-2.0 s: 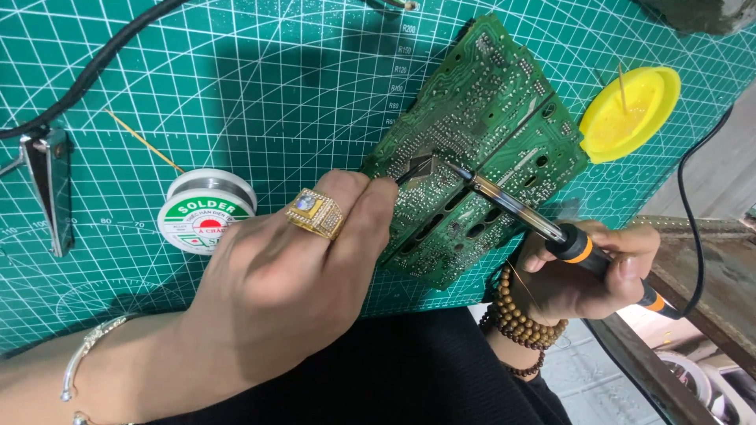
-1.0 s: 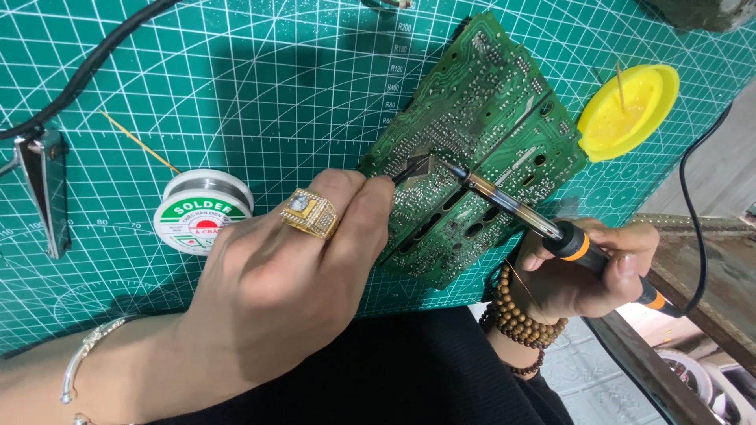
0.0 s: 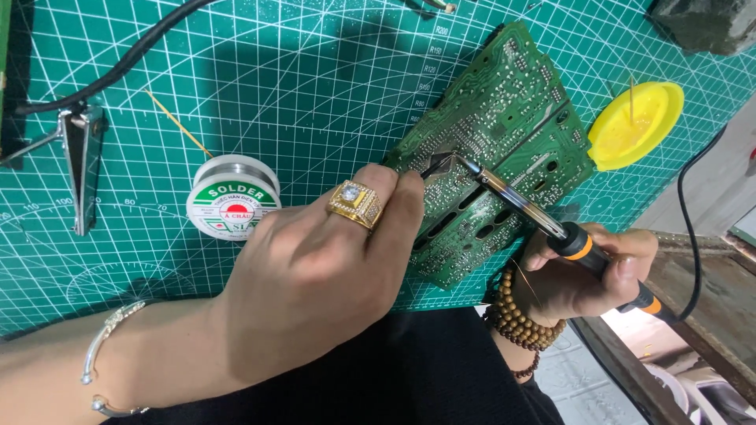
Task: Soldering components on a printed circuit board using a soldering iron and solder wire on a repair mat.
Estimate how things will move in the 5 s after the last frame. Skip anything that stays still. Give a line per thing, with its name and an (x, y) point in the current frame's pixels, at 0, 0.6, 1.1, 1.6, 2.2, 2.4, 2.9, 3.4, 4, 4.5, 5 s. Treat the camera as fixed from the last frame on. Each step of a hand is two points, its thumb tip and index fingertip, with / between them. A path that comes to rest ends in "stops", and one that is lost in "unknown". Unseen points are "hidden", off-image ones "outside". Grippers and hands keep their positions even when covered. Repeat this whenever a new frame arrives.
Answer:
black tweezers: (425, 174) (423, 174) (422, 180) (439, 183) (436, 180) (436, 180) (437, 179) (436, 177) (433, 177) stops
left hand: (389, 196)/(399, 172) (389, 194)/(398, 166) (391, 206)/(405, 175) (398, 210)/(421, 181) (394, 209)/(416, 178) (399, 211)/(417, 177) (405, 205)/(421, 176) (409, 201)/(419, 176) (402, 197)/(414, 173) stops
right hand: (626, 266)/(609, 253) (626, 264)/(612, 253) (630, 261)/(617, 250) (636, 264)/(615, 256) (631, 264)/(610, 255) (630, 263)/(609, 254) (631, 260)/(610, 253) (630, 260)/(613, 256) (615, 264)/(605, 259) (606, 267)/(603, 251) (605, 266)/(602, 254)

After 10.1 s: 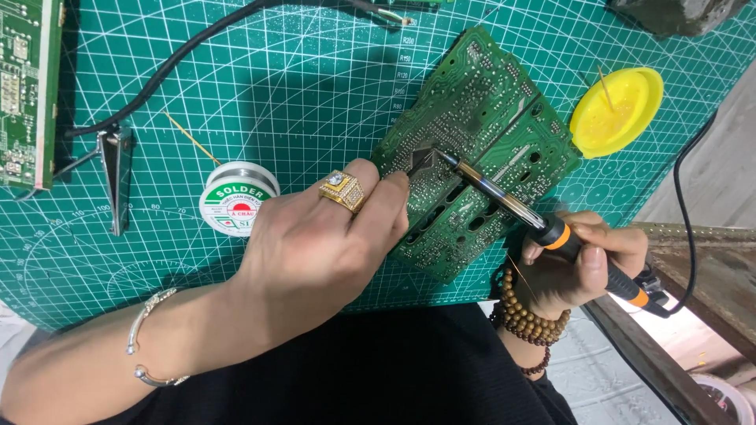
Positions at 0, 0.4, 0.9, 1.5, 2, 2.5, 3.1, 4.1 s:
black tweezers: (411, 172) (410, 172) (410, 178) (410, 173) (412, 176) (413, 175) (414, 171) (414, 149)
left hand: (391, 185)/(394, 171) (390, 187)/(395, 170) (383, 183)/(385, 184) (380, 187)/(390, 173) (380, 187)/(390, 178) (382, 187)/(392, 177) (384, 184)/(395, 170) (393, 165)/(396, 149)

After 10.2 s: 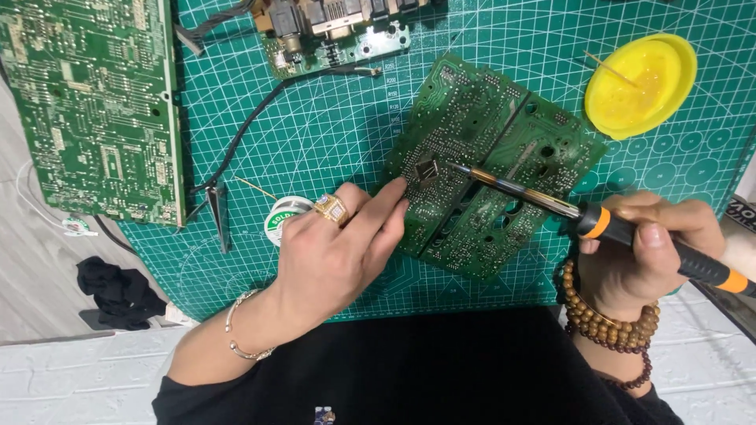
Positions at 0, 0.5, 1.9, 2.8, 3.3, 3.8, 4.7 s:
black and orange soldering iron: (595, 223) (587, 224) (579, 222) (576, 226) (574, 226) (579, 229) (587, 226)
right hand: (652, 228)/(648, 227) (636, 233)/(618, 217) (620, 234)/(614, 215) (608, 241)/(622, 220) (600, 241)/(611, 220) (608, 247)/(620, 225) (633, 229)/(621, 222)

